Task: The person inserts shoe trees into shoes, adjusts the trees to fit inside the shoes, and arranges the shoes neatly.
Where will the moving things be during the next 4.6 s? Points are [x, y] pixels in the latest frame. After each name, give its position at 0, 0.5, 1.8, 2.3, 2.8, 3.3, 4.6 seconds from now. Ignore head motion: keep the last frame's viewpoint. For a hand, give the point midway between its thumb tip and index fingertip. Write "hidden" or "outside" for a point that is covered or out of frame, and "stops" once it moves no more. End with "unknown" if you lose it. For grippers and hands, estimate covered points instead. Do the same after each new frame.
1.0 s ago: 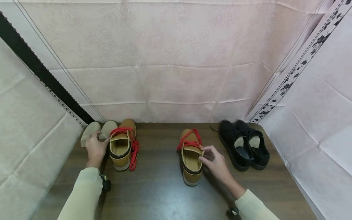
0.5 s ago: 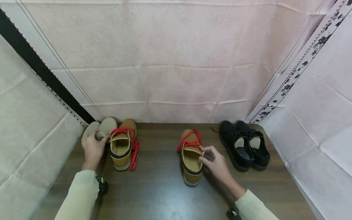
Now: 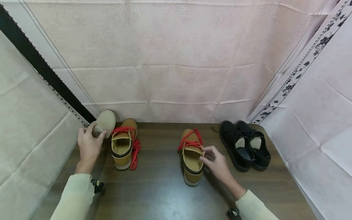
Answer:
beige shoe tree: [105, 122] [105, 121] [134, 129] [150, 136] [160, 140] [171, 149] [187, 160]
left hand: [99, 127] [96, 125] [125, 132] [141, 137] [152, 141] [161, 145] [182, 155]

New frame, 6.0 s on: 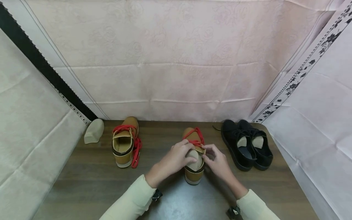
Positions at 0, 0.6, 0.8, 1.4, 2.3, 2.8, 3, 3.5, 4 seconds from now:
left hand: [196, 156] [196, 155] [196, 155] [197, 155] [194, 152] [193, 152] [193, 152] [192, 151] [191, 150]

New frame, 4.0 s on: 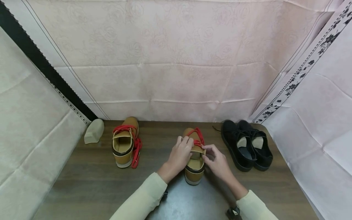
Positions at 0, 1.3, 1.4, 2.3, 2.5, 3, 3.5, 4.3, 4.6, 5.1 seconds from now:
beige shoe tree: [196, 155] [215, 145] stops
tan shoe with red laces: [194, 156] [192, 156] [192, 156] [192, 155] [192, 155] [194, 155] [199, 153] [210, 149] [212, 148] [215, 146]
left hand: [191, 150] [186, 144] [183, 143] [167, 143] [166, 143] [166, 146] [169, 146] [176, 147] [181, 148] [185, 148]
right hand: [201, 152] [197, 158] [195, 160] [187, 173] [188, 173] [192, 172] [198, 170] [208, 163] [211, 162] [215, 160]

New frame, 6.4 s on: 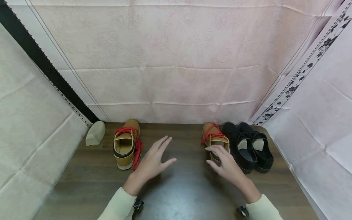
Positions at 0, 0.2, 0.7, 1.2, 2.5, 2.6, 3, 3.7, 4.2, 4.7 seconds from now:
tan shoe with red laces: [127, 144] [127, 144] [127, 144] [127, 144] [127, 144] [128, 145] [133, 145] [143, 145] [151, 145] [159, 146]
left hand: [172, 148] [167, 148] [151, 150] [132, 152] [125, 158] [126, 158] [132, 158] [142, 159] [151, 159] [159, 160]
right hand: [205, 155] [200, 154] [189, 152] [180, 152] [177, 157] [177, 157] [179, 156] [186, 156] [189, 155] [191, 154]

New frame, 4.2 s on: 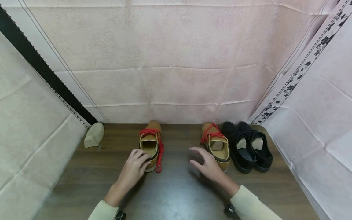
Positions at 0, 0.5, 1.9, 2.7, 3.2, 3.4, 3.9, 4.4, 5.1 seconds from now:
tan shoe with red laces: [150, 145] [158, 146] [176, 154] [181, 159] stops
left hand: [150, 160] [158, 161] [179, 171] [184, 177] [184, 177] [184, 177] [170, 165] [152, 154] [120, 142]

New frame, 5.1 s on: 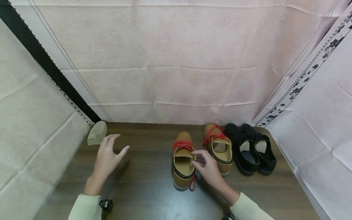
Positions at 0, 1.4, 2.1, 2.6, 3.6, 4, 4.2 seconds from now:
beige shoe tree: [97, 133] [98, 131] [99, 131] [100, 132] [110, 133] [116, 134] [120, 135]
left hand: [123, 141] [95, 135] [93, 136] [95, 136] [104, 136] [109, 137] [112, 138]

